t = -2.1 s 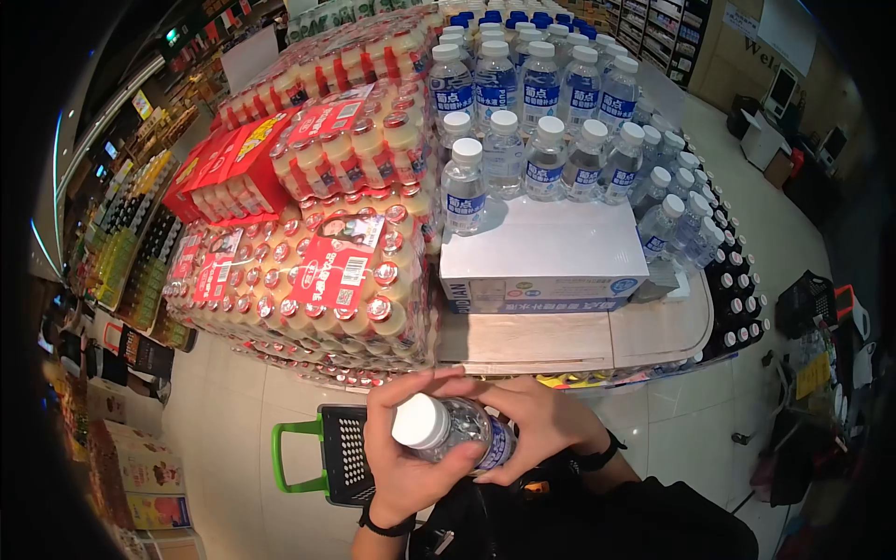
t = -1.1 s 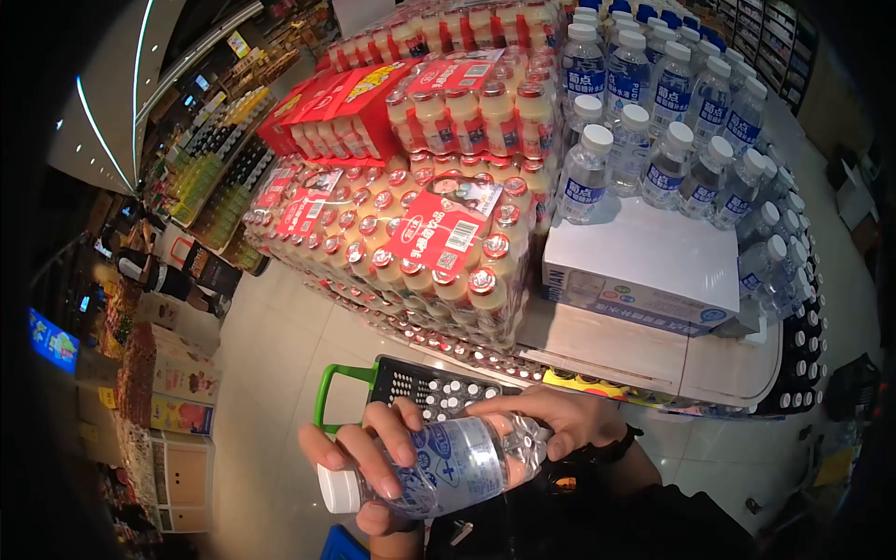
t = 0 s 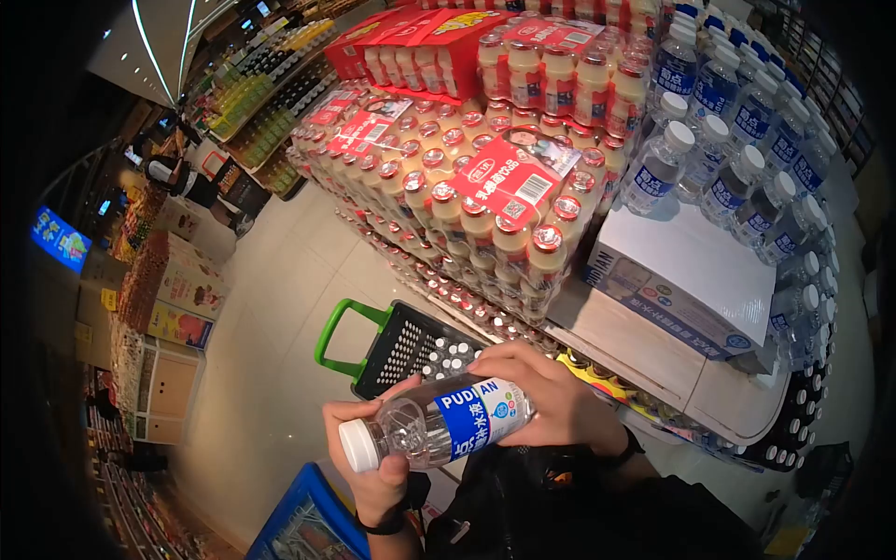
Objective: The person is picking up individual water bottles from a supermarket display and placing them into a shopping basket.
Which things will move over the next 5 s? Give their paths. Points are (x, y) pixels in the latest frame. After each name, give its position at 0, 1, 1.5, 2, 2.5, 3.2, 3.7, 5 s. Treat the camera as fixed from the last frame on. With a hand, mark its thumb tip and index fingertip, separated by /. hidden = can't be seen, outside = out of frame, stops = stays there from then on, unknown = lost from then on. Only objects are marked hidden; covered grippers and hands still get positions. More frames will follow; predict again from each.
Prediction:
clear water bottle with blue label: (441, 423) (450, 395) (459, 389) (464, 380) stops
clear water bottle with blue label: (657, 169) (657, 169) (657, 169) (657, 169) (657, 169) (657, 169) (648, 147) (544, 393)
left hand: (407, 464)/(375, 399) (438, 378)/(424, 372) (456, 376)/(443, 375) (468, 373)/(449, 364) (472, 394)/(460, 385) (511, 407)/(507, 400) (508, 404)/(507, 395) (595, 389)/(562, 344)
right hand: (491, 443)/(468, 368) (446, 396)/(444, 368) (449, 385)/(452, 374) (467, 370)/(470, 364) (473, 380)/(468, 364) (755, 318)/(763, 301) (674, 176)/(722, 144) (594, 430)/(568, 349)

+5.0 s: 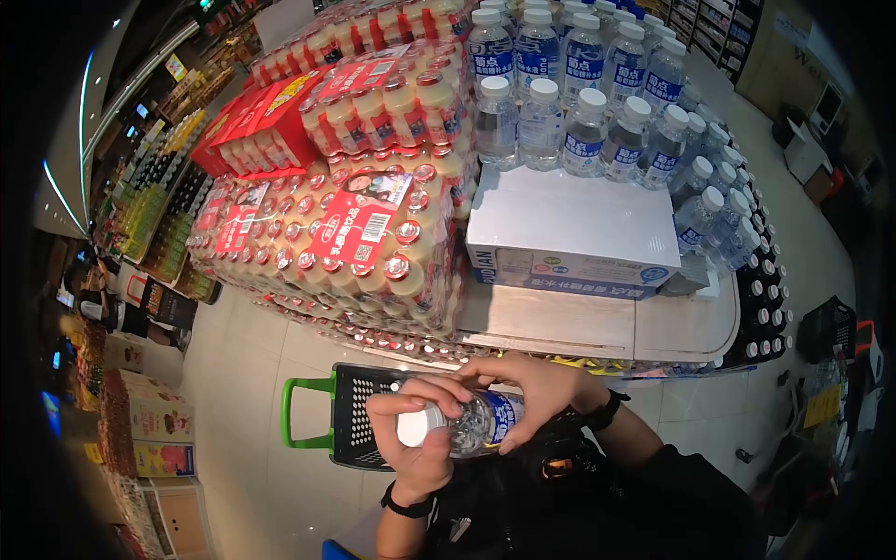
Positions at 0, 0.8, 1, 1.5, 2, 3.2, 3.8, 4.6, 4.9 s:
clear water bottle with blue label: (466, 423) (366, 499) (356, 514) (372, 462) (407, 445) (416, 436) hidden hidden hidden
clear water bottle with blue label: (696, 220) hidden hidden hidden hidden hidden hidden (718, 204) (718, 202)
left hand: (443, 427)/(406, 395) (319, 518)/(285, 513) (321, 543)/(291, 522) (365, 481)/(354, 477) (413, 452)/(402, 447) (412, 434)/(412, 441) (433, 424)/(437, 424) (558, 364)/(559, 372) (556, 363)/(557, 370)
right hand: (502, 448)/(452, 383) (415, 485)/(363, 453) (430, 503)/(368, 478) (393, 462)/(370, 436) (422, 453)/(413, 438) (438, 431)/(437, 424) (423, 399)/(408, 381) (719, 206)/(746, 191) (720, 195)/(740, 182)

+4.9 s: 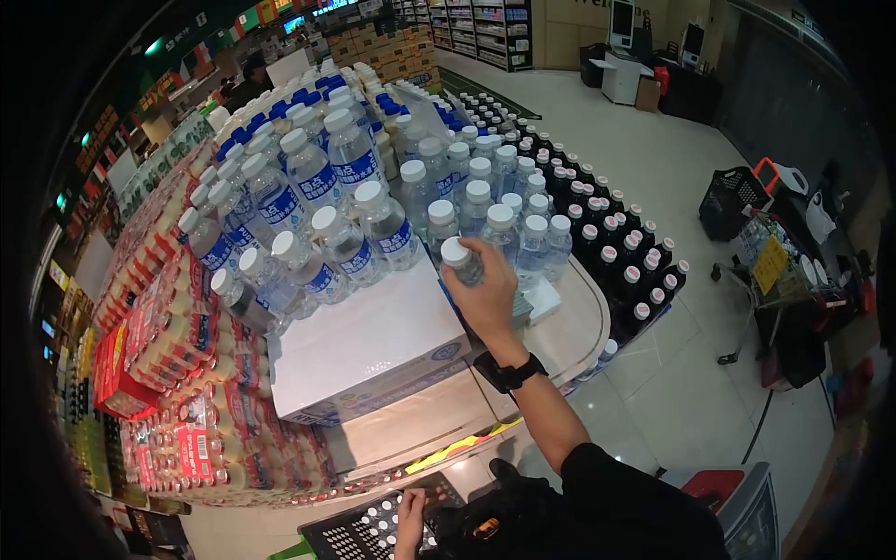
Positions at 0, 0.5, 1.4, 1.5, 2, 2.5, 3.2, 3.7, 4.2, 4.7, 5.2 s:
clear water bottle with blue label: (463, 266) (486, 427) outside outside outside outside (388, 533) (386, 526) hidden hidden hidden
left hand: (420, 487)/(426, 491) (436, 513)/(393, 459) outside outside unknown
right hand: (451, 267)/(466, 234) (522, 408)/(530, 343) outside outside outside outside (395, 544)/(391, 541) (407, 538)/(402, 534) (377, 553)/(370, 550) (348, 504)/(339, 498) (373, 236)/(373, 194)

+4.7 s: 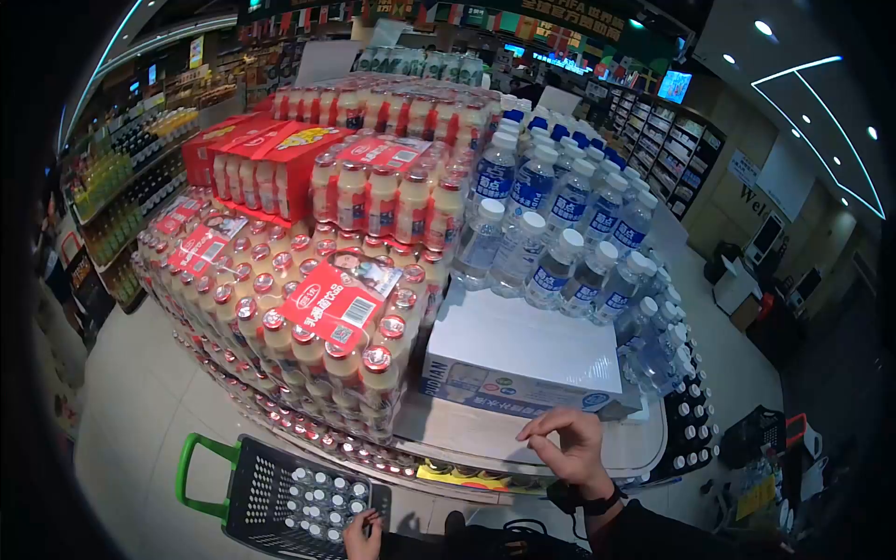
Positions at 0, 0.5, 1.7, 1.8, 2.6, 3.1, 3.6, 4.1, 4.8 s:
clear water bottle with blue label: (623, 288) (623, 288) (681, 421) (682, 420) (641, 451) (602, 534) (331, 546) (296, 514) (310, 494)
left hand: (376, 518)/(371, 510) (426, 484)/(421, 477) (711, 445)/(653, 421) (695, 445)/(640, 425) (697, 455)/(668, 410) outside outside/(296, 534) (300, 518)/(284, 509) (313, 495)/(298, 486)
right hand: (528, 439)/(532, 428) (681, 264)/(689, 243) (734, 375)/(732, 346) (752, 375)/(731, 330) (620, 492)/(614, 392) (584, 553)/(505, 520) (383, 557)/(330, 526) (295, 503)/(292, 505) (308, 494)/(310, 490)

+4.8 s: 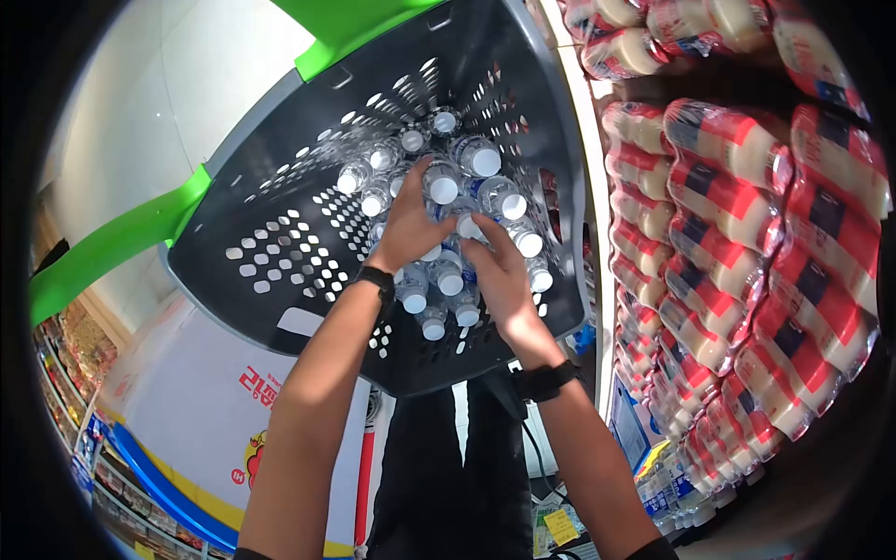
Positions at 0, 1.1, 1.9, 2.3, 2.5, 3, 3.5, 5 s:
left hand: (452, 206)/(432, 157) outside unknown

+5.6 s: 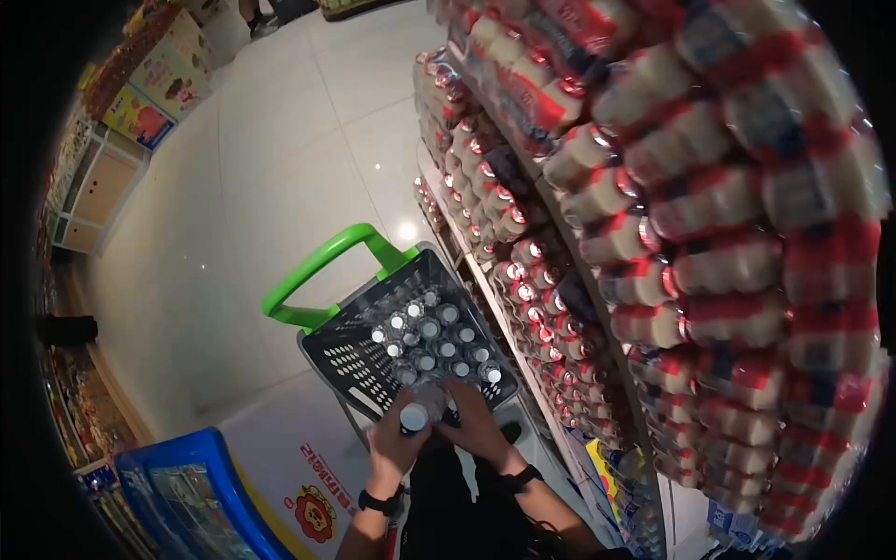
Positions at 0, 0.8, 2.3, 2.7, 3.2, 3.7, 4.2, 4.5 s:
clear water bottle with blue label: (423, 406) (407, 330) (411, 331) hidden hidden hidden hidden hidden
left hand: (419, 410)/(399, 378) (416, 345)/(404, 315) (407, 346)/(390, 331) (475, 419)/(476, 405) (583, 524)/(582, 513) outside/(595, 558) outside unknown
right hand: (429, 418)/(437, 374) (429, 388)/(435, 375) (461, 394)/(468, 370) (609, 509)/(616, 499) unknown

